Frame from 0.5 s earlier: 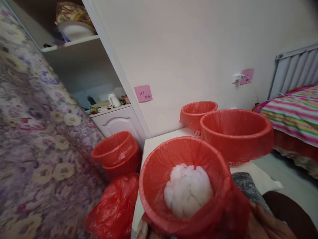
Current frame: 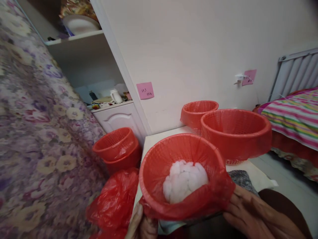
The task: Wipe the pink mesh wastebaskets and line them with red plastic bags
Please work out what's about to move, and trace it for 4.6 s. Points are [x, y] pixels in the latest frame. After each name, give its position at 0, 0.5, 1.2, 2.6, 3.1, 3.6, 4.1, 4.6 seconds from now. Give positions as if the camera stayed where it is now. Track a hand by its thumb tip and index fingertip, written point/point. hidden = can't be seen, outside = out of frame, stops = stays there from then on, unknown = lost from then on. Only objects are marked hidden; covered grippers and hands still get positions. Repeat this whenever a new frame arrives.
red plastic bag with white stuffing: [185, 178] [182, 177] [178, 171] [175, 153] [175, 153] [174, 152] [168, 149] [171, 148]
right hand: [248, 199]/[226, 183] [228, 179]/[223, 167] [208, 143]/[209, 139] [212, 121]/[211, 128] [195, 135]/[190, 133] [194, 115]/[191, 117] [206, 107]/[205, 108] [194, 118]/[192, 118]

